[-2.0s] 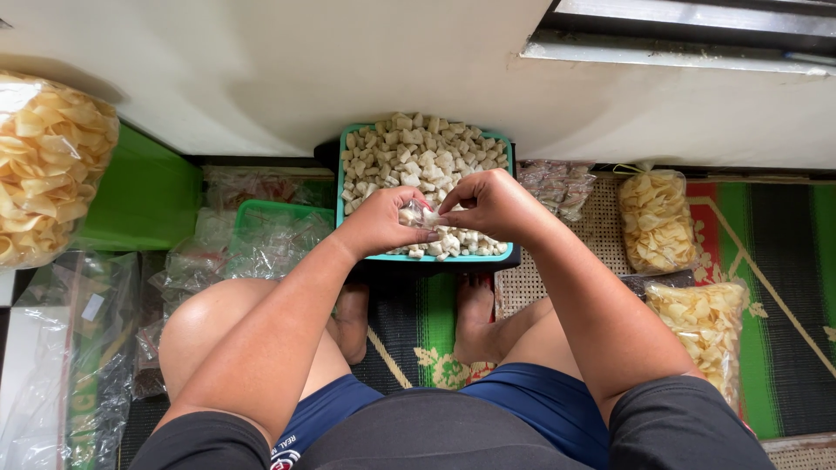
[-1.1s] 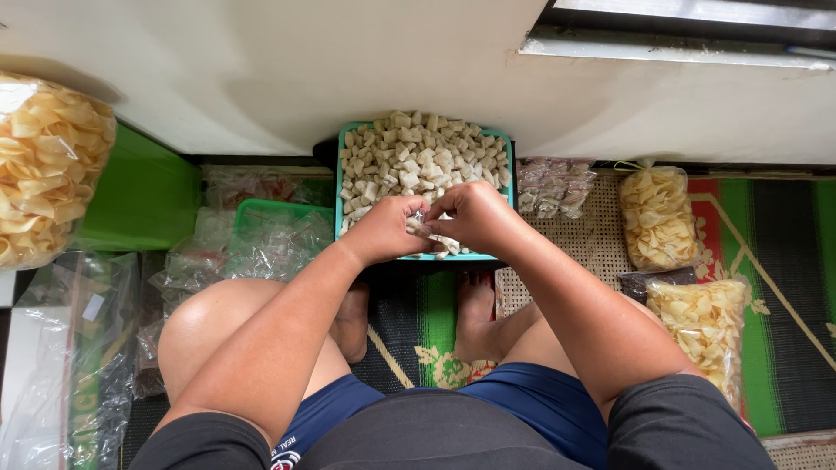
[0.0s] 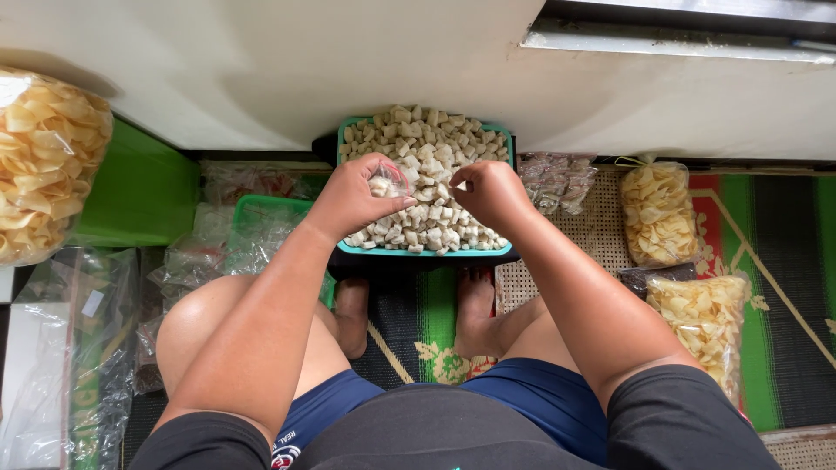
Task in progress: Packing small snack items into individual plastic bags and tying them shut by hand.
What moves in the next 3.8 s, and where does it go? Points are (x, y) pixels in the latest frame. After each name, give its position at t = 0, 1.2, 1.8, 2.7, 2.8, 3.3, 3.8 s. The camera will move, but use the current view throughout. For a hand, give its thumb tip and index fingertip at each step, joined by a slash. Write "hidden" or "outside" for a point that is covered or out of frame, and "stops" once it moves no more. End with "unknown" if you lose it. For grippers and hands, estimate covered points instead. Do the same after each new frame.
small clear zip bag: (385, 184) (399, 194) (414, 212) stops
left hand: (413, 202)/(403, 182) (421, 214)/(412, 191) (433, 230)/(425, 208) (438, 229)/(426, 208) (437, 234)/(425, 208) (431, 218)/(429, 191) (425, 222)/(427, 197)
right hand: (457, 195)/(454, 187) (438, 181)/(442, 178) (425, 204)/(423, 194) (425, 205)/(424, 199) (426, 204)/(426, 199) (435, 209)/(432, 203) (437, 214)/(429, 208)

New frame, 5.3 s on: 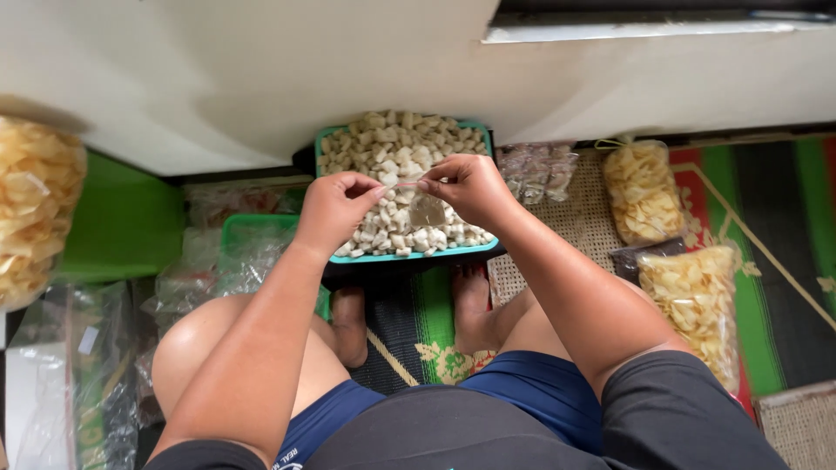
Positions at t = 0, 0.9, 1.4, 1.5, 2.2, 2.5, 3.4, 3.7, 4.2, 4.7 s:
small clear zip bag: (423, 205) (574, 135) (566, 142) (562, 142) hidden hidden hidden hidden hidden hidden
left hand: (382, 192)/(382, 186) (391, 216)/(389, 216) (388, 189)/(383, 197) (372, 200)/(361, 207) (399, 201)/(396, 204) (401, 204)/(398, 204) (298, 195)/(289, 173) (203, 249)/(195, 252) (236, 268)/(232, 264) (220, 239)/(211, 231)
right hand: (421, 184)/(421, 180) (590, 131)/(569, 131) (576, 137)/(563, 145) (570, 133)/(560, 133) (595, 128)/(591, 133) (528, 128)/(528, 137) (424, 195)/(428, 193) (428, 193)/(430, 191) (446, 198)/(447, 198) (445, 193)/(446, 190)

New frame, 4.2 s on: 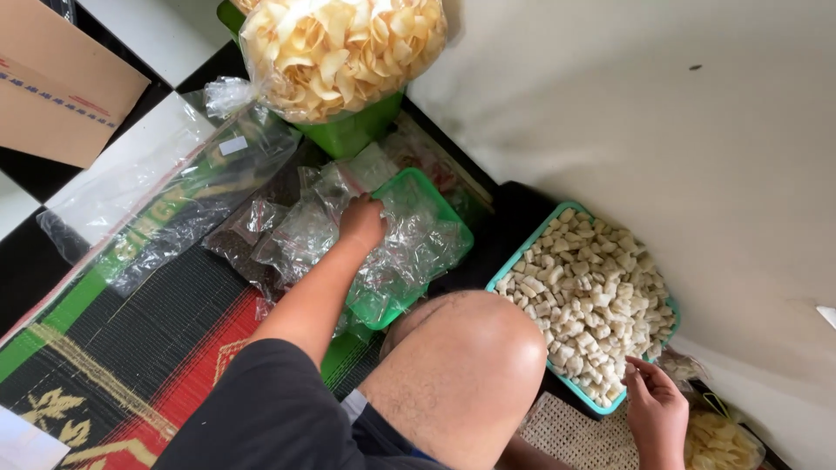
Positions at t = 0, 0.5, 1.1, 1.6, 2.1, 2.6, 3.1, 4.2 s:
small clear zip bag: hidden hidden (429, 183) (640, 260) (685, 379) (681, 352) (671, 301) (645, 295)
left hand: (384, 218)/(381, 210) (382, 178)/(381, 165) (441, 193)/(431, 172) (649, 300)/(663, 253) (690, 414)/(704, 374) (692, 388)/(714, 351) (673, 332)/(696, 299) (646, 325)/(660, 293)
right hand: (630, 367)/(624, 363) (630, 360)/(626, 355) (648, 349)/(641, 340) (743, 374)/(736, 356) (721, 399)/(724, 379) (704, 362)/(710, 350) (693, 337)/(693, 326) (663, 320)/(671, 316)

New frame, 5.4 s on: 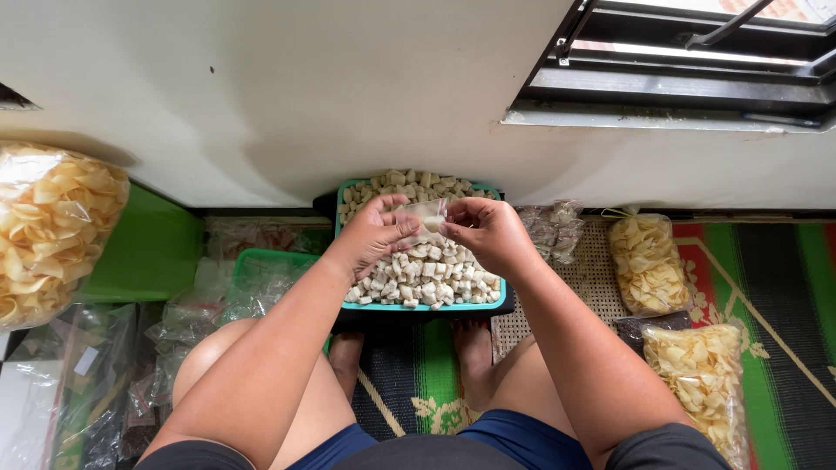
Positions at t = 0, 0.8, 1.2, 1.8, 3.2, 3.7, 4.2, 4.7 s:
small clear zip bag: (426, 218) (430, 221) (430, 223) (431, 229) (419, 241) (416, 226) (405, 221) (376, 205)
left hand: (419, 222)/(402, 201) (429, 226)/(419, 213) (429, 227)/(426, 226) (430, 228)/(429, 229) (435, 264)/(434, 226) (438, 254)/(420, 201) (425, 238)/(416, 198) (400, 217)/(380, 184)
right hand: (445, 230)/(444, 219) (440, 230)/(445, 226) (441, 229)/(441, 224) (449, 240)/(441, 249) (432, 240)/(432, 237) (433, 223)/(432, 218) (430, 216)/(427, 213) (443, 223)/(442, 215)

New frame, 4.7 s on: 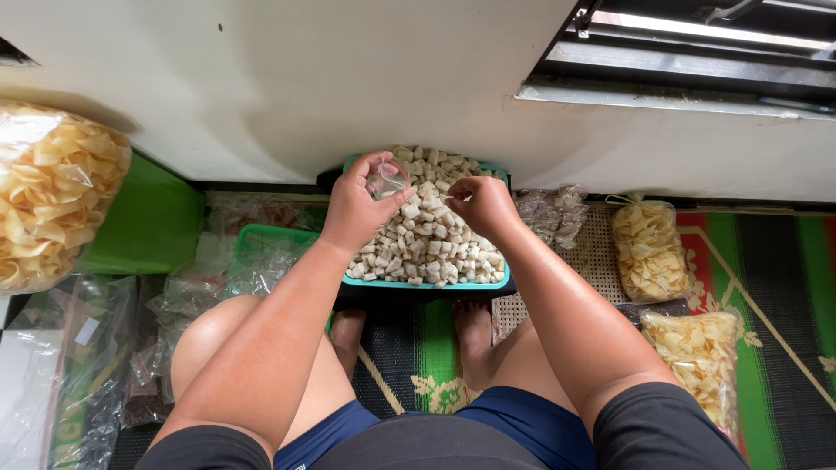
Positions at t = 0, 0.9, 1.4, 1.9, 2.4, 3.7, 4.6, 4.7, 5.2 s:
small clear zip bag: (387, 180) (406, 196) (405, 196) (412, 203) (420, 219) (421, 229) (427, 224) (428, 220) (424, 212)
left hand: (410, 193)/(391, 158) (428, 216)/(418, 169) (426, 219)/(415, 168) (432, 225)/(418, 181) (447, 230)/(437, 200) (434, 244)/(428, 223) (421, 230)/(422, 212) (415, 224)/(416, 204) (411, 209)/(413, 191)
right hand: (452, 202)/(450, 194) (428, 210)/(434, 203) (439, 192)/(439, 181) (446, 205)/(448, 187) (429, 224)/(433, 214) (417, 235)/(425, 237) (443, 226)/(435, 225) stops

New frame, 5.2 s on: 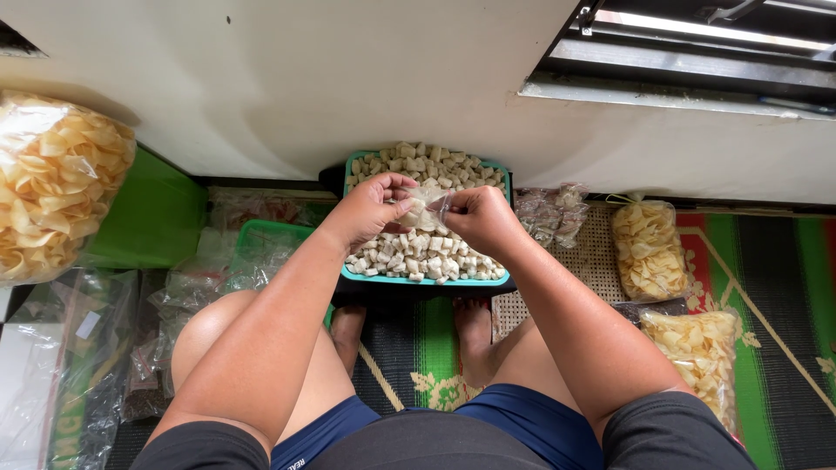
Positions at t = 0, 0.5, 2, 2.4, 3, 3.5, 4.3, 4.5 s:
small clear zip bag: (426, 205) (422, 205) (393, 191) (389, 190) (401, 196) (421, 213) stops
left hand: (413, 203)/(415, 185) (411, 207)/(409, 185) (420, 208)/(404, 172) (416, 208)/(400, 173) (428, 215)/(412, 181) (447, 233)/(434, 199) (442, 236)/(430, 212) (439, 231)/(429, 207)
right hand: (442, 219)/(438, 218) (436, 216)/(433, 213) (417, 237)/(414, 228) (412, 232)/(414, 226) (444, 180)/(441, 172) (435, 210)/(432, 202) (432, 217)/(426, 210) (432, 212)/(423, 203)

